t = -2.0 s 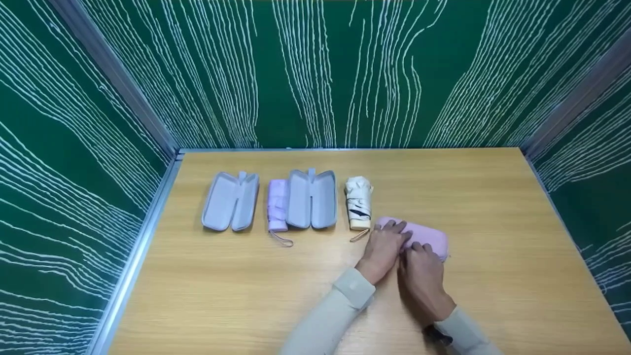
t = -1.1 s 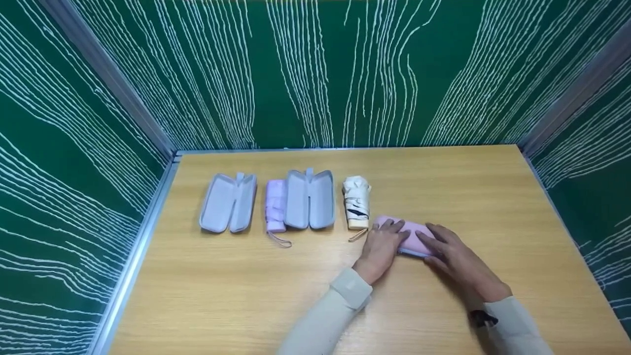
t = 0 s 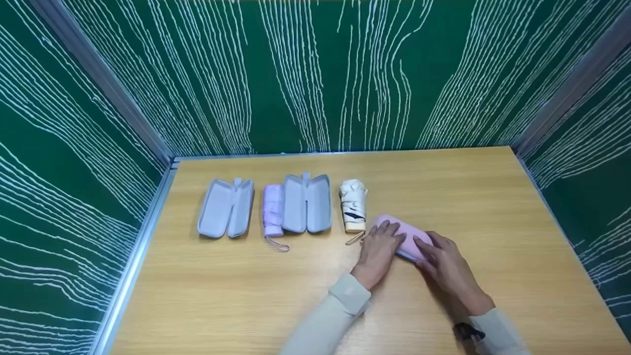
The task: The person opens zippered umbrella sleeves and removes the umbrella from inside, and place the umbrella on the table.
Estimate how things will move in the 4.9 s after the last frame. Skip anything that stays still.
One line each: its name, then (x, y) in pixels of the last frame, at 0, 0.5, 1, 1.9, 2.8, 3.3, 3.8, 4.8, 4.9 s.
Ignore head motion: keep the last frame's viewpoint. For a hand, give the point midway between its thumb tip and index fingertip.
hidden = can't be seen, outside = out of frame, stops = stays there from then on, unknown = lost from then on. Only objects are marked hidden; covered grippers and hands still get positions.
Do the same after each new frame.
left hand: (411, 237) (410, 236) (411, 236) (414, 236) (420, 235) (421, 236) (421, 235) (432, 253) (432, 252)
right hand: (429, 246) (429, 248) (429, 250) (421, 253) (418, 254) (414, 253) (417, 252) (435, 258) (436, 258)

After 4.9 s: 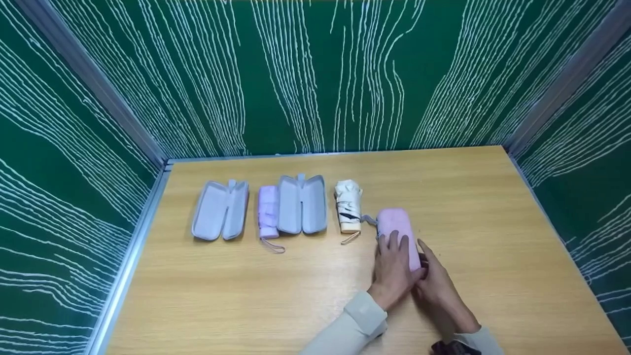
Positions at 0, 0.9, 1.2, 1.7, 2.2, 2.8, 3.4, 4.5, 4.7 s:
pink folded umbrella: hidden hidden hidden (401, 241) (401, 241) (405, 238) (412, 233) stops
left hand: (426, 251) (418, 244) (419, 247) (412, 243) (395, 241) (392, 241) (389, 241) stops
right hand: (430, 257) (425, 255) (423, 254) (424, 251) (426, 252) (437, 248) (445, 242) (421, 235) (420, 236)

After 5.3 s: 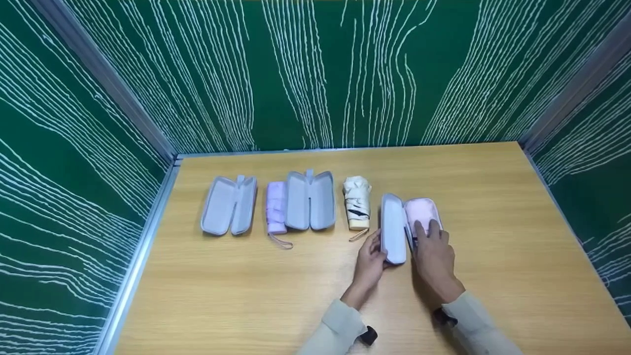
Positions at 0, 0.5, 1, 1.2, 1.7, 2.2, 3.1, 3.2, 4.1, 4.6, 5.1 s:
pink zippered umbrella case: (410, 230) (410, 230) (410, 230) (410, 230) (410, 230) (409, 229) (406, 227) (405, 226) (407, 217) (405, 211) (407, 208)
pink folded umbrella: (425, 229) (425, 229) (426, 228) (425, 228) (425, 228) (424, 226) (430, 215) (433, 213) (450, 204) stops
left hand: (397, 239) (397, 238) (397, 239) (397, 238) (398, 239) (399, 239) (395, 235) (394, 234) (393, 225) (393, 218) (396, 214)
right hand: (431, 231) (432, 230) (432, 226) (431, 225) (431, 225) (434, 226) (439, 221) (443, 219) (459, 209) stops

